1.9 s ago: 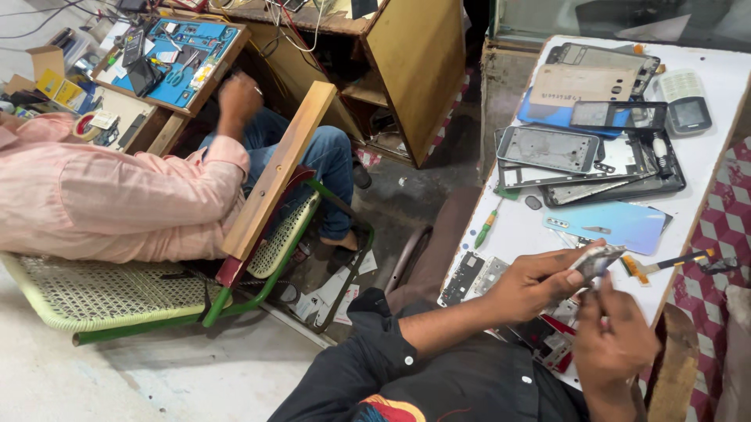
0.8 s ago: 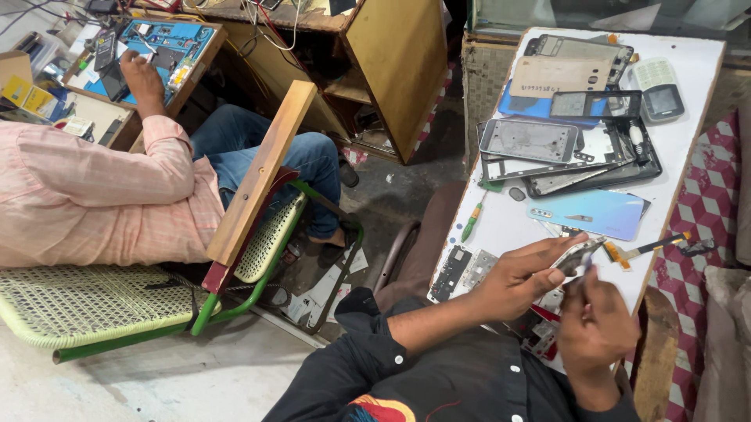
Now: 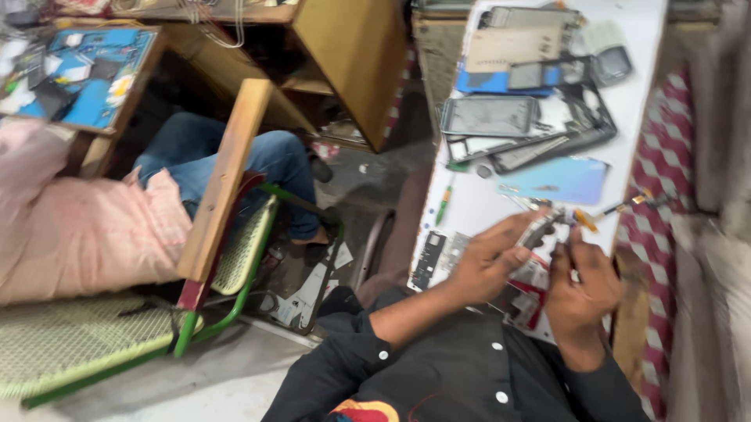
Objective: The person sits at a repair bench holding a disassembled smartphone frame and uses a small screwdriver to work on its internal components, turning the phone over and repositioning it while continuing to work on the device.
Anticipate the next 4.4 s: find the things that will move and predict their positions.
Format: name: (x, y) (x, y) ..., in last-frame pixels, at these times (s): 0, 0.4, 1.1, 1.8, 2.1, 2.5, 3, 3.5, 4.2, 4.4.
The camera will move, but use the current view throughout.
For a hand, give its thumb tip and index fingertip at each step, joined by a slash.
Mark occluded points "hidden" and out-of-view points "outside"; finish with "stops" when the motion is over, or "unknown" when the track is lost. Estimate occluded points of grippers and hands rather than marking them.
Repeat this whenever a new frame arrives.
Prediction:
silver smartphone frame: (534, 234) (527, 249) (473, 208) (487, 185) stops
blue, white and pink toothbrush: (573, 240) (553, 261) (644, 228) (564, 175) (541, 158) (537, 155) (538, 160) (542, 165) (563, 169) (563, 168)
left hand: (526, 248)/(541, 220) (522, 254)/(543, 225) (467, 180)/(463, 165) (484, 163)/(472, 130) (482, 164)/(471, 132) (474, 169)/(461, 137) (444, 180)/(433, 152) (434, 186)/(424, 164) (437, 177)/(429, 151) (439, 176)/(430, 150)
right hand: (552, 250)/(560, 234) (558, 250)/(564, 245) (639, 229)/(651, 213) (558, 179)/(562, 161) (535, 160)/(538, 157) (531, 164)/(542, 161) (530, 170)/(544, 162) (536, 168)/(545, 168) (554, 179)/(556, 176) (555, 179)/(557, 174)

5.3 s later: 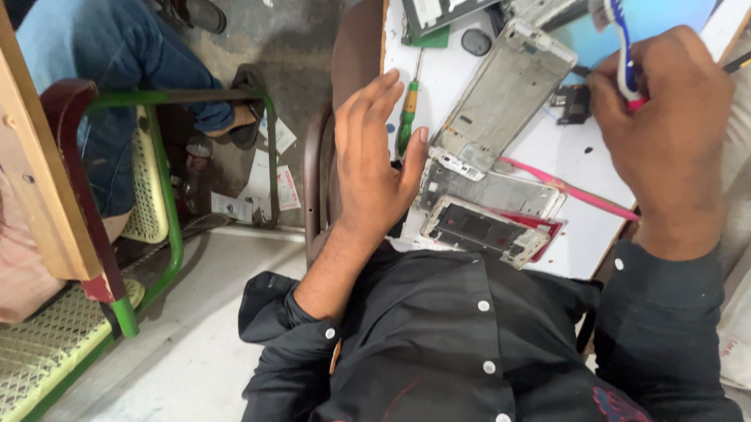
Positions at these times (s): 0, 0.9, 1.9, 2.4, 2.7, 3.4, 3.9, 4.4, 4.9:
silver smartphone frame: (505, 98) (505, 98) (513, 128) (544, 129) (565, 118) (554, 129) (556, 123) (560, 130) (559, 123)
blue, white and pink toothbrush: (627, 64) (623, 67) (591, 158) (639, 180) (625, 182) (614, 148) (605, 163) (625, 156) (622, 153)
left hand: (418, 131)/(397, 84) (422, 124)/(406, 80) (511, 158)/(526, 117) (544, 185)/(567, 100) (591, 182)/(606, 99) (552, 180)/(596, 89) (560, 179)/(596, 97) (565, 190)/(610, 109) (563, 184)/(605, 103)
right hand: (605, 94)/(623, 89) (600, 81)/(616, 67) (576, 166)/(611, 118) (614, 175)/(653, 149) (607, 161)/(630, 143) (599, 139)/(637, 100) (582, 156)/(616, 123) (595, 146)/(636, 115) (596, 152)/(644, 119)

